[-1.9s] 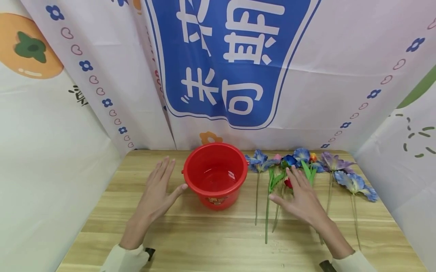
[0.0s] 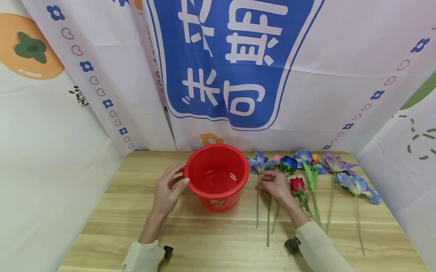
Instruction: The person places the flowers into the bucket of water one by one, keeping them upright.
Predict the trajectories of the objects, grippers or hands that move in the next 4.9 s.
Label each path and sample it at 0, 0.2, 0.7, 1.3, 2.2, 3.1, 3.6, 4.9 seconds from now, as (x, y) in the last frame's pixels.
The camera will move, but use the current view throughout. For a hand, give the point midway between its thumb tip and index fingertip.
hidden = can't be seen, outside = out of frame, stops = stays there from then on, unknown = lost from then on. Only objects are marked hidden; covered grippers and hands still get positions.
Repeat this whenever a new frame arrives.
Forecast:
light blue iris flower: (260, 165) (259, 165) (258, 164) (266, 149) (265, 123) (245, 103) (226, 120) (204, 140)
right hand: (253, 177) (253, 179) (253, 178) (260, 165) (258, 143) (236, 127) (218, 141) (201, 157)

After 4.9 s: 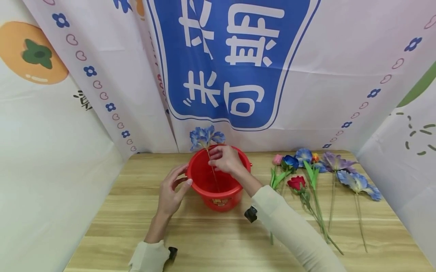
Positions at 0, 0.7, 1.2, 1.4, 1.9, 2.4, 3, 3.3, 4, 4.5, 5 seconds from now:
dark blue rose: (289, 165) (289, 165) (289, 165) (289, 165) (289, 165) (289, 165) (289, 164) (289, 159) (286, 142) (280, 128) (268, 115)
right hand: (203, 158) (226, 150) (265, 153) (274, 157) (280, 169) (281, 177) (277, 178) (278, 175) (276, 158) (269, 146) (256, 135)

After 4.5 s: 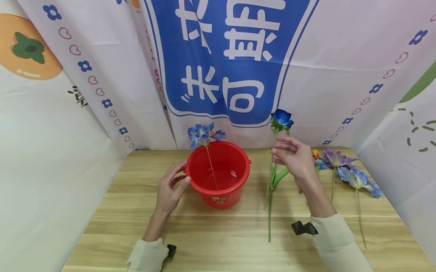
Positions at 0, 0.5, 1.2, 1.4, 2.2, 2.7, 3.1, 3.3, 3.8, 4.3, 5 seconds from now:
dark blue rose: (280, 125) (267, 112) (246, 96) (240, 99) (225, 123) (220, 127) (223, 135) stops
right hand: (268, 144) (256, 132) (234, 120) (230, 122) (218, 142) (216, 146) (218, 147) (219, 147) (234, 145) (258, 146) (272, 158)

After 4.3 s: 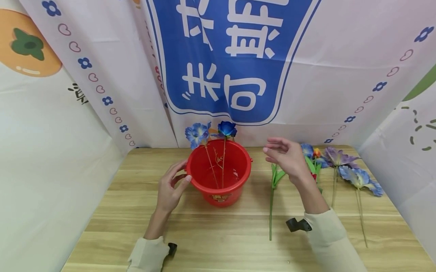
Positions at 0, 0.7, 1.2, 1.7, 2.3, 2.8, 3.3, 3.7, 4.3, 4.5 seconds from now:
pink tulip: (274, 184) (274, 184) (274, 184) (273, 184) (274, 184) (277, 182) (273, 187) (272, 187) (276, 175) (276, 170)
right hand: (259, 145) (273, 157) (272, 168) (270, 175) (269, 177) (273, 172) (268, 179) (265, 183) (269, 169) (270, 163)

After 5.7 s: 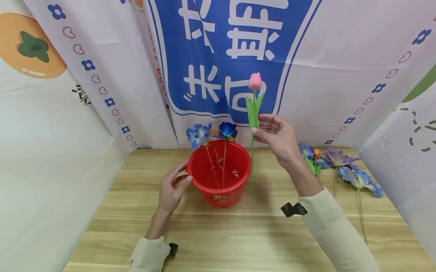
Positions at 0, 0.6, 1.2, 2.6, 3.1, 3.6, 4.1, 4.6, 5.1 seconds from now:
pink tulip: (253, 126) (244, 112) (231, 130) (222, 151) stops
right hand: (249, 123) (238, 108) (227, 128) (223, 146) (256, 145) (292, 155) (309, 175) (311, 192) (307, 197)

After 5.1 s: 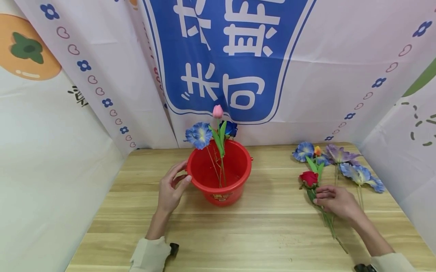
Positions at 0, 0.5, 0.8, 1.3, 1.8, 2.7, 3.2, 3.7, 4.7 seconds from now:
red rose: (311, 186) (311, 181) (316, 175) (318, 158) (306, 142) (278, 119) (261, 111) (246, 114) (232, 138)
right hand: (308, 194) (308, 192) (311, 184) (309, 169) (295, 154) (266, 132) (249, 125) (236, 127) (234, 140)

